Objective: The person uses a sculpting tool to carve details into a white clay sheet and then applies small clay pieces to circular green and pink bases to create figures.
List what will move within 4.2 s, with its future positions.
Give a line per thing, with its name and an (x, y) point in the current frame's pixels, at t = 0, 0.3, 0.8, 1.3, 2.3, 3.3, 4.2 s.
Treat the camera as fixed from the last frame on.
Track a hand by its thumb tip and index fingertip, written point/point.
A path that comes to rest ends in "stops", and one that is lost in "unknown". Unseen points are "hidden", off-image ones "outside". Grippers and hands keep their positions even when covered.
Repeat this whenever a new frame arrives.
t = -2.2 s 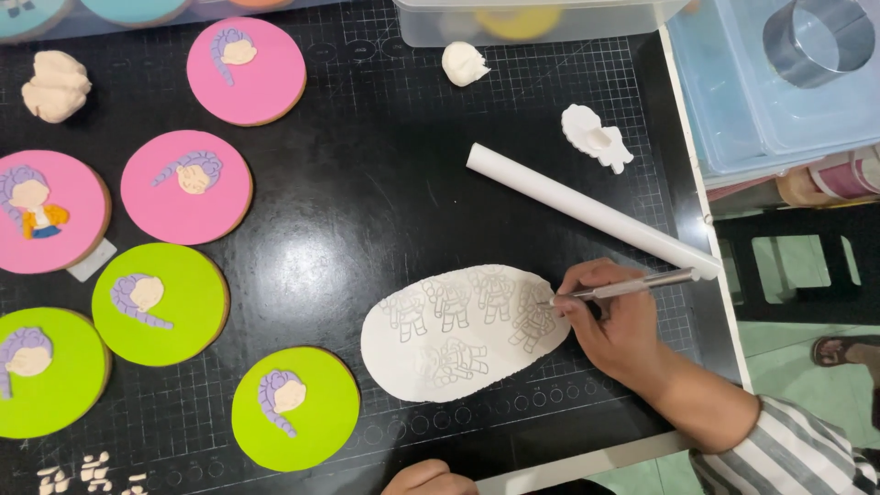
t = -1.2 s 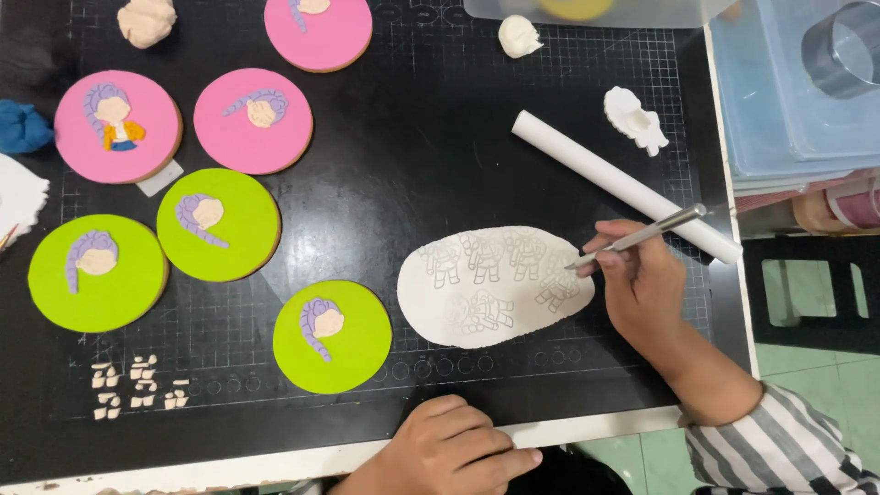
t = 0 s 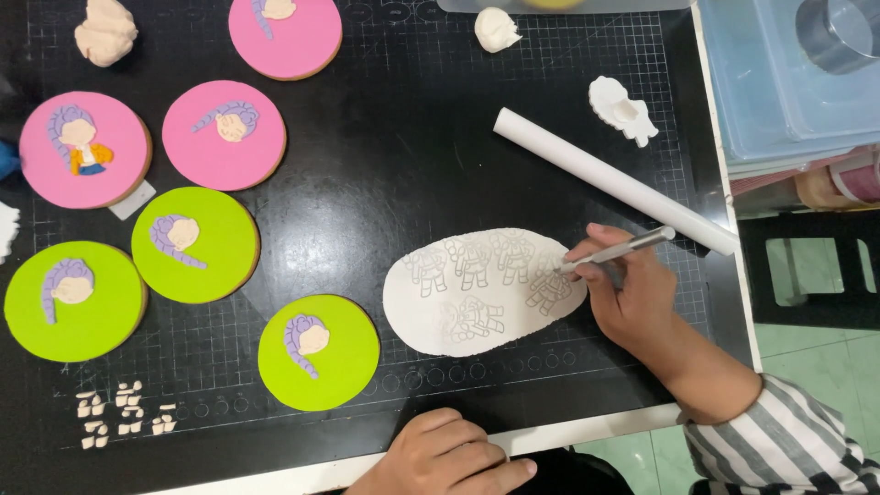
silver craft knife: (615, 252) (610, 260) (607, 285) (605, 283) (610, 273) (607, 280) (610, 303)
left hand: (515, 460)/(533, 462) (516, 461)/(532, 462) (520, 463)/(533, 462) (519, 473)/(533, 461) (516, 470)/(531, 462) (515, 465)/(528, 461) (517, 479)/(528, 465)
right hand: (582, 263)/(593, 234) (581, 271)/(586, 240) (581, 285)/(577, 266) (583, 285)/(578, 264) (582, 280)/(583, 259) (580, 289)/(577, 264) (591, 305)/(575, 281)

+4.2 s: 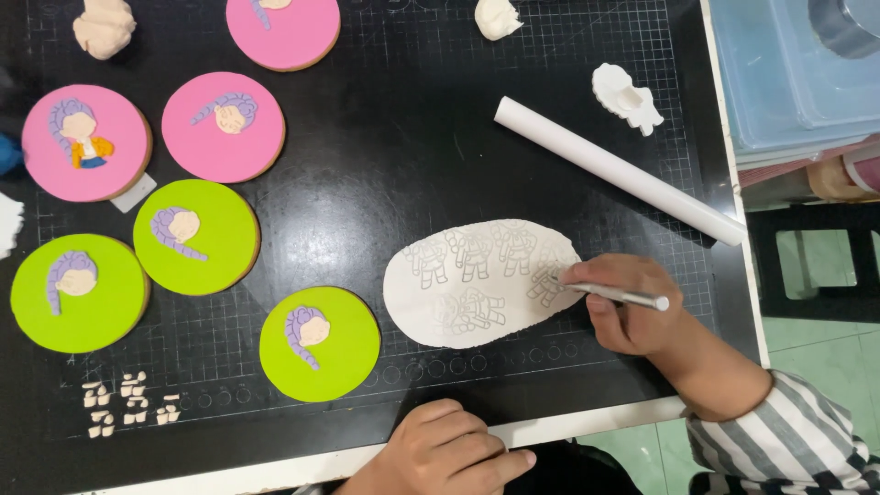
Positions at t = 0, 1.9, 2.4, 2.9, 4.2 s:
silver craft knife: (613, 293) (642, 242) (644, 241) (660, 227) (653, 230)
right hand: (594, 295)/(578, 271) (591, 253)/(611, 224) (592, 252)/(612, 223) (606, 247)/(633, 214) (600, 241)/(638, 223)

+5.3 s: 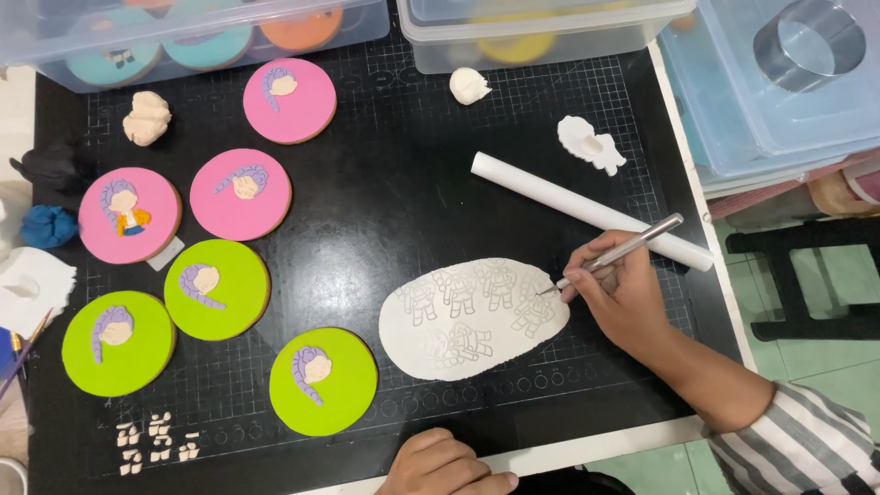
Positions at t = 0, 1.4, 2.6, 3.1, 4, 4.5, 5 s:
silver craft knife: (610, 256) (579, 235) (576, 236) (568, 244) (324, 335) (327, 323) (347, 327)
green disc with purple-haired figure: (323, 381) (323, 381) (322, 386) (317, 397) (317, 403) stops
small white clay cutout: hidden hidden (539, 311) (534, 319) (330, 421) (320, 414) (319, 414)
left hand: (511, 482)/(516, 475) (489, 492)/(514, 487) (357, 439)/(290, 407) (364, 434)/(276, 412) (357, 464)/(312, 441) (350, 461)/(320, 446) (351, 455)/(312, 424)
right hand: (572, 272)/(592, 251) (553, 252)/(563, 232) (553, 249)/(558, 230) (547, 249)/(551, 232) (310, 361)/(313, 330) (312, 359)/(317, 327) (327, 363)/(340, 334)

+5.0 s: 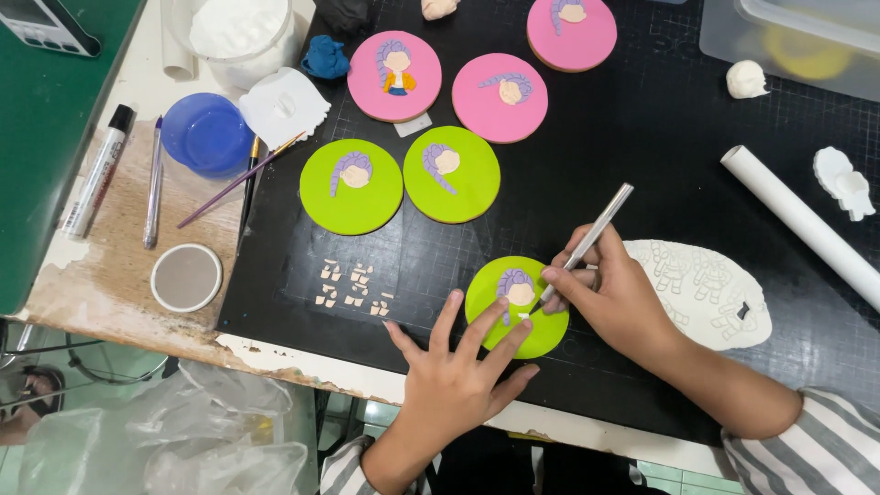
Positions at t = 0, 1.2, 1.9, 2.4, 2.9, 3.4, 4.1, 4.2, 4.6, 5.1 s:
silver craft knife: (580, 249) (582, 369) (580, 366) (591, 375) (626, 400) outside (588, 429) stops
green disc with purple-haired figure: (517, 307) (518, 305) (517, 306) (517, 307) (517, 311) (521, 325) stops
left hand: (535, 368)/(526, 323) (494, 351)/(509, 335) (494, 356)/(514, 330) (495, 358)/(518, 328) (512, 370)/(512, 341) (537, 461)/(544, 452) (510, 361)/(519, 339) stops
right hand: (546, 274)/(563, 254) (537, 356)/(545, 337) (532, 351)/(544, 336) (535, 367)/(548, 347) (598, 463)/(605, 399) outside (554, 398)/(563, 401) stops

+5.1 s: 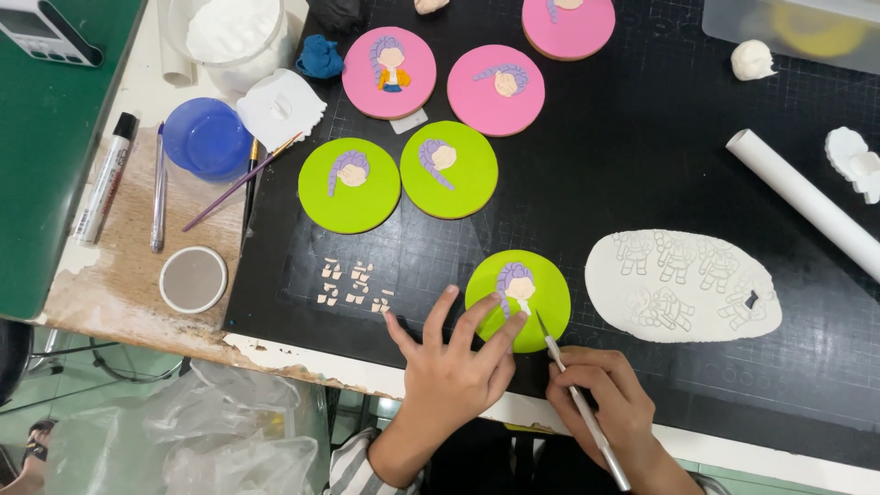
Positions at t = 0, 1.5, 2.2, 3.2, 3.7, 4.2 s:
silver craft knife: (583, 404) (573, 364) (572, 349) (579, 354) (639, 350) (641, 311)
left hand: (506, 346)/(517, 318) (507, 386)/(479, 379) (507, 386)/(479, 383) (508, 386)/(481, 380) (529, 364)/(499, 341) (549, 358)/(538, 306)
right hand: (551, 373)/(557, 378) (547, 373)/(546, 360) (544, 365)/(546, 342) (549, 367)/(547, 338) (618, 350)/(592, 330) (601, 310)/(618, 293)

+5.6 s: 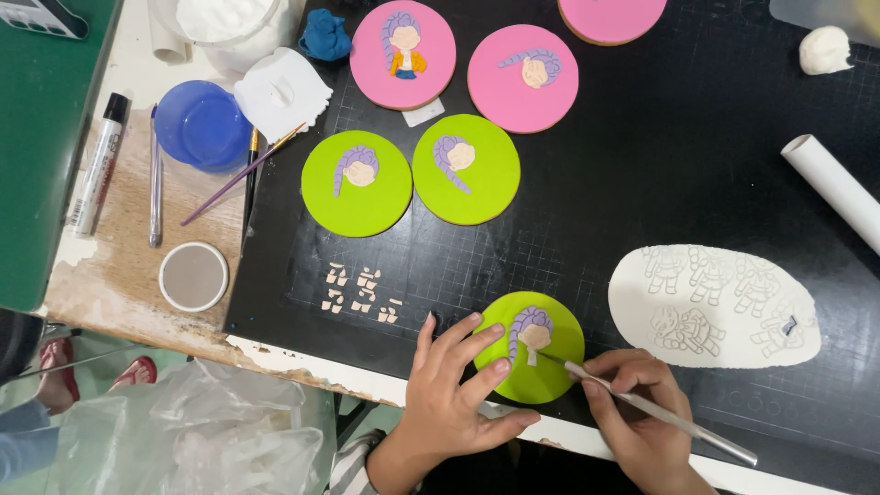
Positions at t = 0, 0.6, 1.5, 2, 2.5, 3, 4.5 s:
silver craft knife: (646, 407) (649, 405) (690, 397) (708, 406) (822, 453) outside outside
green disc with purple-haired figure: (528, 346) (531, 348) (533, 355) (540, 375) (562, 386) (719, 196) (817, 184)
small white clay cutout: (532, 356) (532, 356) (532, 356) (532, 356) (563, 399) (731, 194) (823, 189)
pink disc with purple-haired figure: (612, 8) (612, 8) (612, 8) (612, 8) (612, 8) (612, 8) (675, 301)
left hand: (538, 420)/(507, 360) (540, 414)/(516, 353) (552, 404)/(533, 361) (565, 439)/(544, 358) (571, 429)/(584, 332) (736, 236)/(802, 106) (703, 369)/(738, 252)
right hand: (589, 389)/(613, 390) (589, 384)/(611, 385) (636, 378)/(662, 379) (652, 383)/(674, 386) (770, 415)/(801, 426) outside outside

